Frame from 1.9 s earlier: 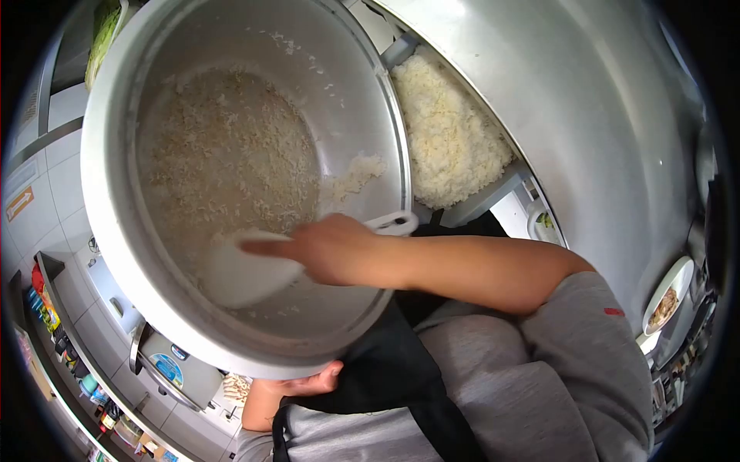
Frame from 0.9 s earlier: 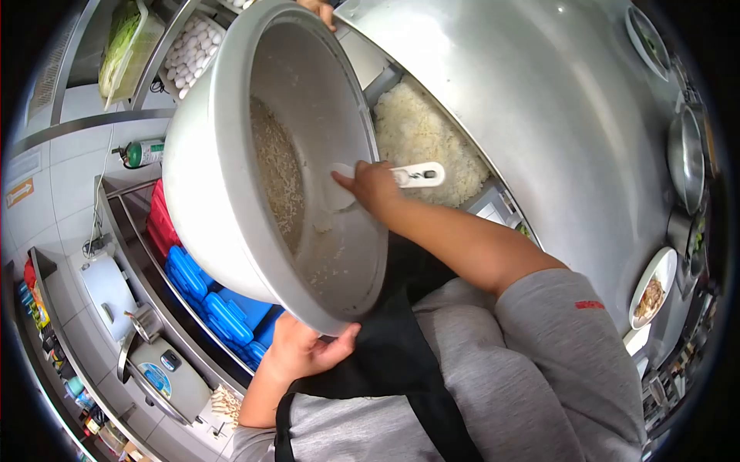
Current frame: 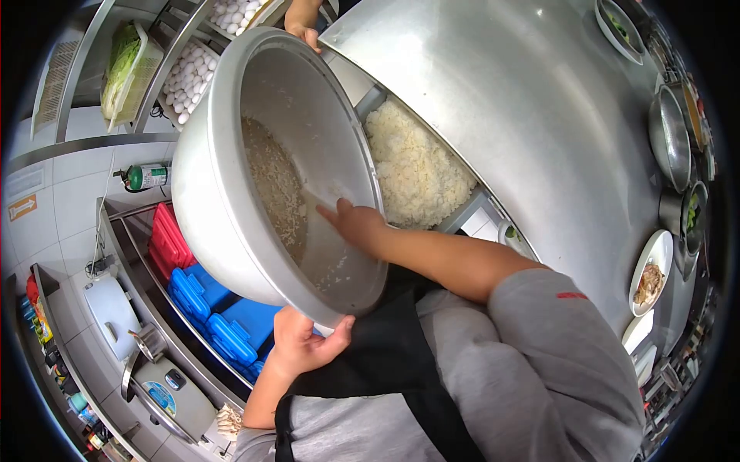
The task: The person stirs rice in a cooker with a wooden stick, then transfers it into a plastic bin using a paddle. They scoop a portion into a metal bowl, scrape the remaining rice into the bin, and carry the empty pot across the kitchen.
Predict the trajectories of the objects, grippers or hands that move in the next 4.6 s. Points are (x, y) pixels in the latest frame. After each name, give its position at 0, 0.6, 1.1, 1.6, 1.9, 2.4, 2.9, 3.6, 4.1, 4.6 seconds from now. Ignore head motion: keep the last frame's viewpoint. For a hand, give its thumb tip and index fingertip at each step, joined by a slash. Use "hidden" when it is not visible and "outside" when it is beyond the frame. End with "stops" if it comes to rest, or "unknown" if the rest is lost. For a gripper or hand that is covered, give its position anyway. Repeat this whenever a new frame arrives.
large metal rice cooker pot: (281, 177) (283, 177) (281, 178) (269, 186) (277, 189) (276, 203) (276, 290) (274, 445) (566, 154) (582, 153)
white plastic rice paddle: (338, 215) (365, 203) (403, 196) (411, 209) (366, 204) (433, 185) (427, 183) (500, 298) (479, 318) (498, 231)
left hand: (349, 316)/(340, 308) (342, 313)/(333, 308) (338, 313)/(331, 308) (340, 318)/(330, 314) (350, 323)/(341, 321) (337, 333)/(326, 328) (271, 399)/(238, 372) (137, 457)/(107, 411) (443, 148)/(470, 116) (426, 203)/(437, 197)
right hand: (351, 222)/(321, 202) (367, 207)/(346, 180) (403, 198)/(377, 164) (399, 206)/(388, 168) (378, 209)/(345, 186) (434, 189)/(412, 152) (431, 201)/(414, 160) (491, 302)/(495, 280) (475, 318)/(477, 307) (490, 236)/(507, 219)

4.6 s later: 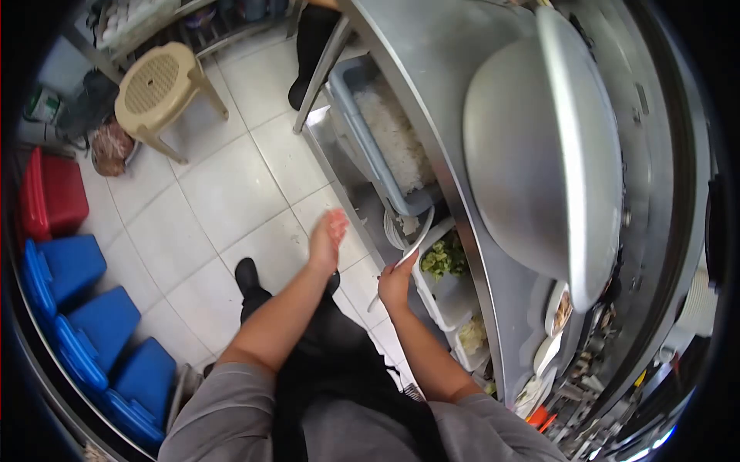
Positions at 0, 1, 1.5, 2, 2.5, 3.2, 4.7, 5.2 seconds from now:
large metal rice cooker pot: (543, 159) (543, 159) (543, 159) (543, 159) (543, 159) (543, 159) (543, 159) (570, 158)
white plastic rice paddle: (402, 256) (393, 277) (377, 304) (377, 257) (366, 239) (397, 268) (409, 208) hidden
left hand: (326, 209)/(340, 206) (354, 212)/(369, 213) (416, 166)/(414, 152) (325, 214)/(328, 211) (359, 217)/(363, 210) (374, 158)/(384, 150) (348, 166)/(363, 155) (585, 60)/(539, 52)
right hand: (392, 261)/(416, 244) (383, 307)/(396, 282) (371, 315)/(381, 293) (375, 259)/(376, 254) (362, 243)/(367, 235) (385, 295)/(409, 271) (387, 319)/(397, 284) (621, 310)/(614, 290)

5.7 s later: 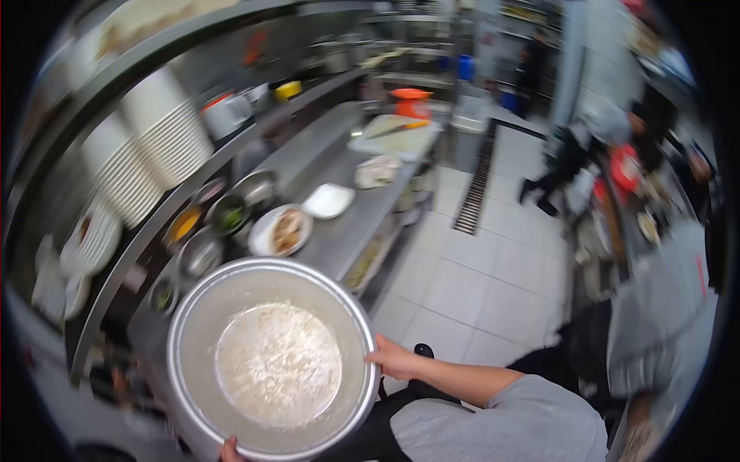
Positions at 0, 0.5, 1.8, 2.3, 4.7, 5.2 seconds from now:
large metal rice cooker pot: (274, 358) (433, 246) (553, 142) (542, 130) (535, 114) (526, 107)
left hand: (229, 435)/(229, 430) (414, 295)/(387, 264) (554, 116)/(548, 110) (541, 104)/(535, 101) (537, 90)/(532, 90) unknown
right hand: (361, 352)/(355, 331) (509, 312)/(502, 317) (582, 171)/(579, 175) (572, 148)/(568, 153) (572, 135)/(573, 137) unknown

